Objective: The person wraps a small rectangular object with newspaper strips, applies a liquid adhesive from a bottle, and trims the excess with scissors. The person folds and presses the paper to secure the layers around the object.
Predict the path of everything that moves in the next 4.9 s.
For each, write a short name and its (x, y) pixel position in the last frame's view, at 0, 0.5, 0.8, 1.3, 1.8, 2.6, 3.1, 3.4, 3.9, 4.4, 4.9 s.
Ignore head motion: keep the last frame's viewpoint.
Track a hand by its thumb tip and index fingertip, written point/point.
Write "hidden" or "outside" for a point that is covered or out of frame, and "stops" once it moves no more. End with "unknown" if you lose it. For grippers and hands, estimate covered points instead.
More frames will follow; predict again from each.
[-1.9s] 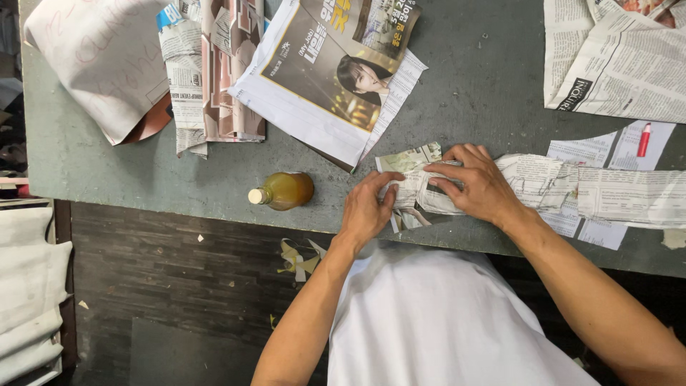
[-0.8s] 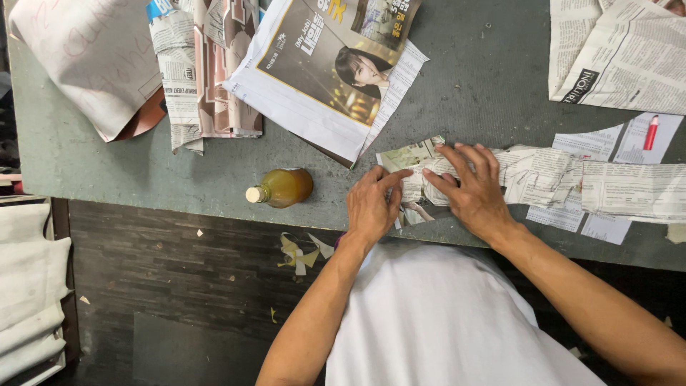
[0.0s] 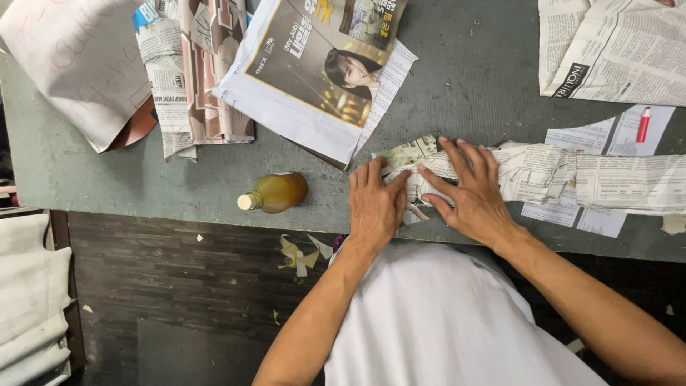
left hand: (402, 189)/(408, 170) (406, 193)/(413, 165) (405, 192)/(411, 164) (406, 191)/(411, 163) (414, 194)/(410, 165) (404, 199)/(404, 186) (409, 198)/(404, 187) (413, 201)/(405, 187) (442, 196)/(430, 180) (420, 202)/(425, 188) (408, 212)/(421, 198)
right hand: (425, 201)/(419, 172) (425, 200)/(419, 166) (425, 199)/(419, 166) (425, 201)/(419, 166) (425, 200)/(418, 167) (442, 212)/(438, 188) (446, 194)/(447, 189) (447, 187)/(448, 181) (446, 185)/(443, 171) (445, 196)/(439, 182) (437, 200)/(423, 186)

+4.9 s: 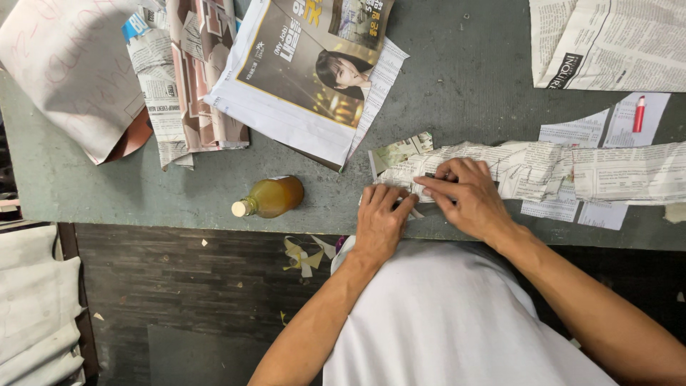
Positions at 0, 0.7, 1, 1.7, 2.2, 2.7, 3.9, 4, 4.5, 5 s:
left hand: (402, 211)/(415, 196) (408, 212)/(413, 202) (405, 213)/(411, 200) (397, 195)/(404, 176) (398, 196)/(403, 174) (400, 195)/(402, 178) (418, 197)/(430, 165) (423, 196)/(429, 163) (415, 193)/(427, 162) (424, 189)/(437, 162)
right hand: (431, 198)/(417, 184) (430, 198)/(413, 182) (436, 201)/(412, 185) (418, 198)/(415, 185) (418, 208)/(415, 185) (432, 197)/(434, 193) (432, 197)/(436, 191) (432, 197)/(436, 191) (432, 198)/(436, 193) (434, 195)/(437, 187)

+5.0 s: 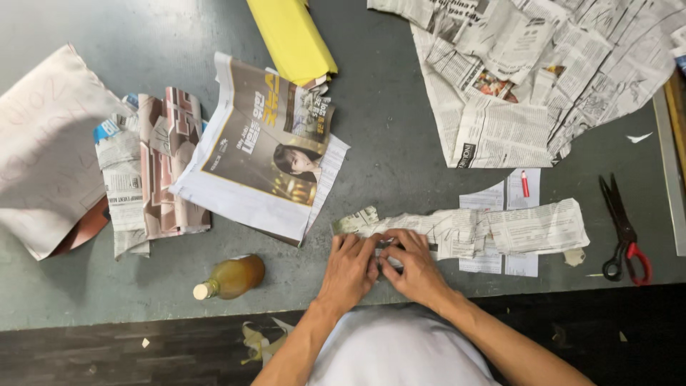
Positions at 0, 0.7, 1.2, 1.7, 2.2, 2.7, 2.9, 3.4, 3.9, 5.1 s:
left hand: (374, 259)/(381, 234) (363, 269)/(371, 248) (360, 276)/(362, 254) (351, 280)/(354, 267) (360, 279)/(354, 271) (356, 263)/(356, 251) (359, 259)/(357, 247) (348, 267)/(356, 243) (361, 273)/(364, 248) (349, 273)/(340, 259)
right hand: (383, 263)/(385, 256) (383, 269)/(383, 264) (383, 274)/(370, 262) (387, 276)/(368, 266) (387, 278)/(367, 269) (385, 278)/(369, 268) (382, 263)/(366, 249) (378, 255)/(367, 238) (375, 262)/(366, 241) (377, 270)/(365, 258)

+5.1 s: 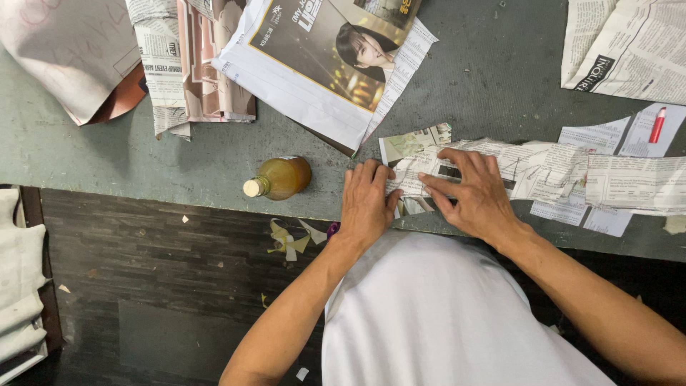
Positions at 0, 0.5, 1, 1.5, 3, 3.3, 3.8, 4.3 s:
left hand: (399, 193)/(392, 175) (399, 183)/(384, 160) (397, 183)/(384, 164) (396, 182)/(384, 163) (399, 187)/(388, 161) (399, 187)/(389, 160) (374, 183)/(370, 169) (406, 209)/(412, 193)
right hand: (433, 195)/(422, 179) (420, 190)/(425, 172) (419, 191)/(425, 171) (417, 194)/(424, 171) (419, 196)/(426, 173) stops

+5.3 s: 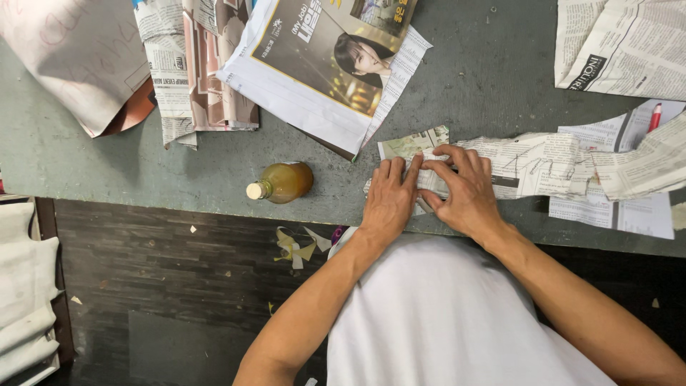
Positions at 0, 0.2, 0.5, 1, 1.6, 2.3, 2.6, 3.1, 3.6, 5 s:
long newspaper strip: (547, 164) (549, 164) (550, 170) (550, 169) (548, 168) (555, 167) (553, 167) (552, 170) (561, 168) (545, 172)
left hand: (415, 190)/(417, 153) (416, 185)/(419, 155) (416, 190)/(420, 167) (409, 194)/(425, 169) (421, 191)/(426, 167) (426, 199)/(437, 162) (431, 197)/(440, 156) (440, 185)/(441, 151) (444, 185)/(446, 151) (358, 187)/(359, 178)
right hand: (423, 198)/(425, 166) (425, 194)/(428, 168) (443, 192)/(433, 175) (440, 207)/(430, 180) (438, 202)/(438, 170) (443, 211)/(449, 169) (444, 214)/(459, 169) (452, 211)/(476, 167) (454, 174)/(467, 136) (422, 191)/(423, 152)

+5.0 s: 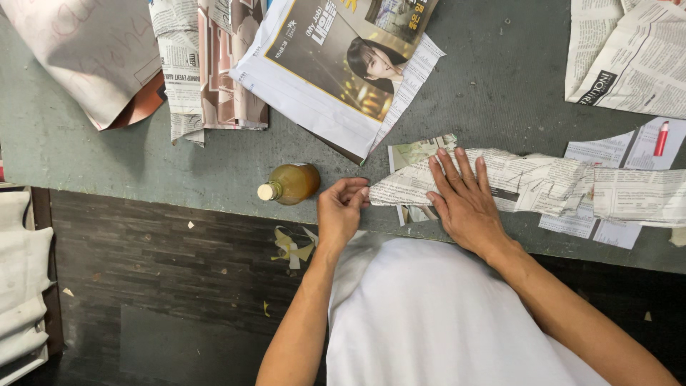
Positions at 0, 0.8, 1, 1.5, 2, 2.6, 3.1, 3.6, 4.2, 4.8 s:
long newspaper strip: (551, 184) (535, 176) (536, 171) (535, 171) (523, 181) (549, 177) (537, 178) (530, 181) (547, 174) (539, 173)
left hand: (365, 191)/(366, 183) (385, 193)/(377, 168) (382, 199)/(372, 171) (380, 200)/(370, 173) (369, 202)/(355, 175) (623, 217)/(635, 184) (649, 224)/(664, 181) (639, 229)/(669, 185) (610, 252)/(623, 230) (586, 224)/(588, 198)
right hand: (429, 198)/(432, 160) (421, 216)/(423, 176) (426, 206)/(433, 169) (462, 176)/(480, 141) (499, 194)/(515, 152) outside outside outside outside outside

